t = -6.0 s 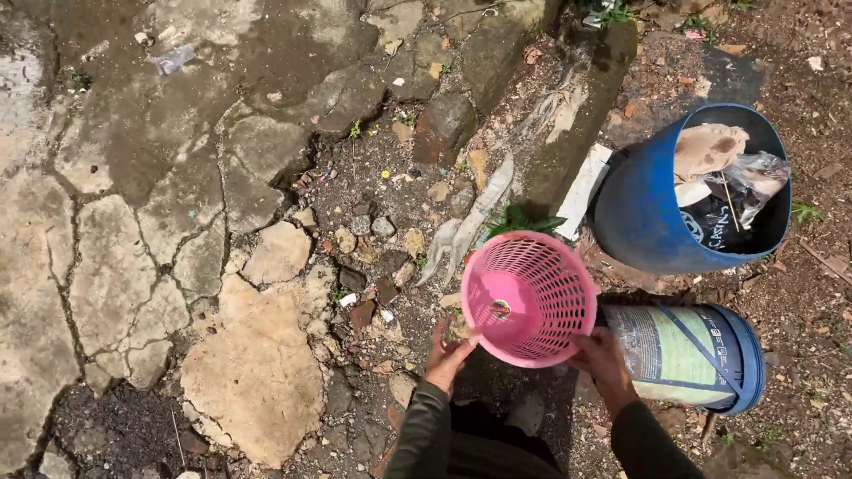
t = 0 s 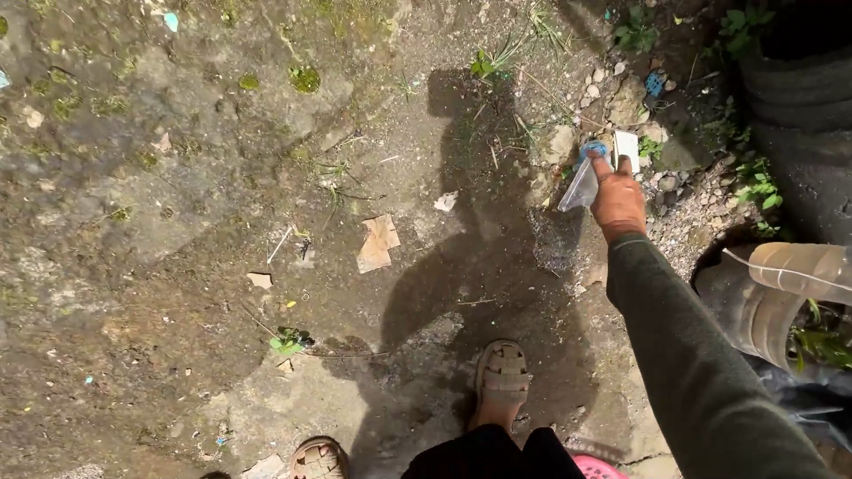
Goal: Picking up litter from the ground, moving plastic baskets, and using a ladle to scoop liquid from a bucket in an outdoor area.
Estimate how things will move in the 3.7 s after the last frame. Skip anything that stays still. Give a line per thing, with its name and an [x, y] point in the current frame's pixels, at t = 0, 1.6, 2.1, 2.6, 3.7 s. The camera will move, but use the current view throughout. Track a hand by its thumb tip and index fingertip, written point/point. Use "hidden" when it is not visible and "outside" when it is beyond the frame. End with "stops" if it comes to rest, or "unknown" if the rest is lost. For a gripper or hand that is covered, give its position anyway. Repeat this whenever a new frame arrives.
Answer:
clear plastic wrapper with blue top: [583, 178] outside outside outside outside
right hand: [607, 204]/[590, 157] outside outside outside outside

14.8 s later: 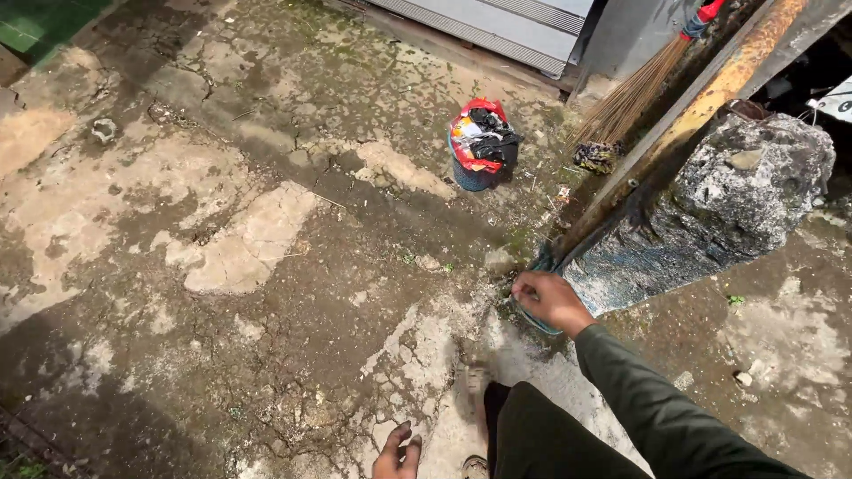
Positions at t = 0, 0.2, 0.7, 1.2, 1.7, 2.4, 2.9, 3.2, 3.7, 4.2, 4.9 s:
blue waste basket with red liner and trash: [481, 144] [481, 144] [481, 144] [481, 144] [481, 144] [481, 145] [480, 147] [488, 134] [479, 150] [477, 155] [491, 122]
small red and white wrapper: [562, 194] [562, 194] [562, 194] [562, 194] [562, 194] [562, 194] [562, 194] [562, 194] [562, 194] [536, 164] [489, 109]
left hand: [418, 439]/[412, 428] [415, 392]/[410, 381] [372, 268]/[369, 263] unknown
right hand: [519, 299]/[515, 298] [513, 256]/[508, 256] [504, 183]/[500, 185] [534, 176]/[533, 177] [539, 159]/[538, 163] [500, 170]/[499, 187] [492, 182]/[495, 187] [521, 179]/[521, 183] [564, 191]/[559, 191] [560, 185]/[565, 187] [490, 104]/[492, 102]

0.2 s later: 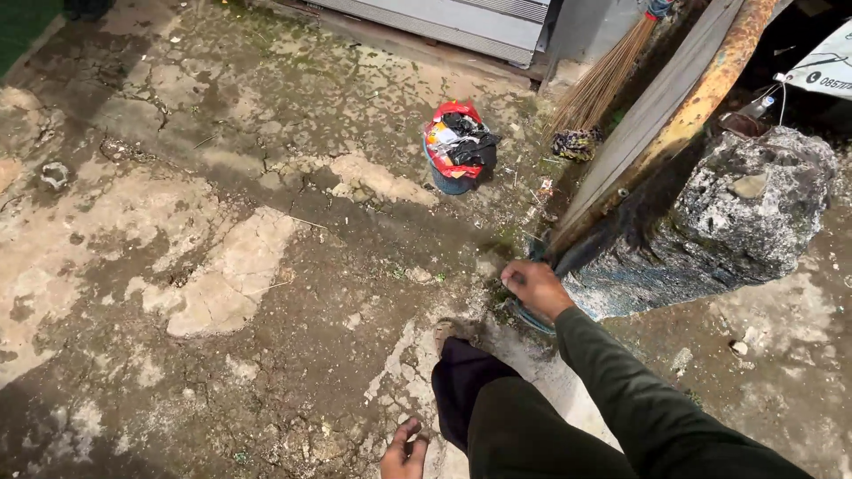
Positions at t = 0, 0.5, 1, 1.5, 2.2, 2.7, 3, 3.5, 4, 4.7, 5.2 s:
blue waste basket with red liner and trash: [458, 146] [458, 146] [458, 146] [458, 146] [457, 147] [457, 149] [463, 135] [456, 151] [454, 156] [464, 123] [464, 121]
small red and white wrapper: [546, 188] [546, 188] [546, 188] [546, 188] [546, 188] [546, 188] [546, 188] [546, 188] [516, 161] [460, 113] [453, 128]
left hand: [425, 433]/[418, 419] [362, 305]/[358, 298] unknown
right hand: [508, 280]/[502, 280] [488, 196]/[484, 198] [518, 182]/[516, 183] [520, 161]/[519, 165] [480, 171]/[482, 188] [473, 183]/[477, 187] [502, 176]/[503, 181] [546, 181]/[541, 181] [542, 175]/[547, 176] [461, 105]/[464, 102] [470, 117]/[476, 117]

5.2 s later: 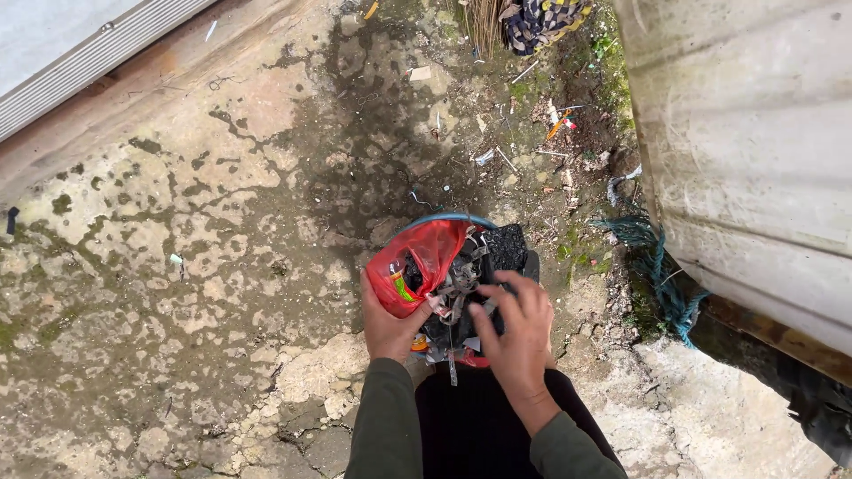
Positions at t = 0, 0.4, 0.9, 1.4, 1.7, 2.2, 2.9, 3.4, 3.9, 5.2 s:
blue waste basket with red liner and trash: [450, 289] [452, 295] [583, 461] outside outside outside outside outside outside outside
small red and white wrapper: [437, 306] [432, 313] [519, 438] outside outside outside outside outside outside outside
left hand: [442, 297]/[363, 267] [443, 311]/[377, 274] outside/[443, 375] outside outside outside outside outside outside outside
right hand: [476, 305]/[483, 293] [520, 290]/[520, 292] [656, 457]/[651, 415] outside outside outside outside outside outside outside

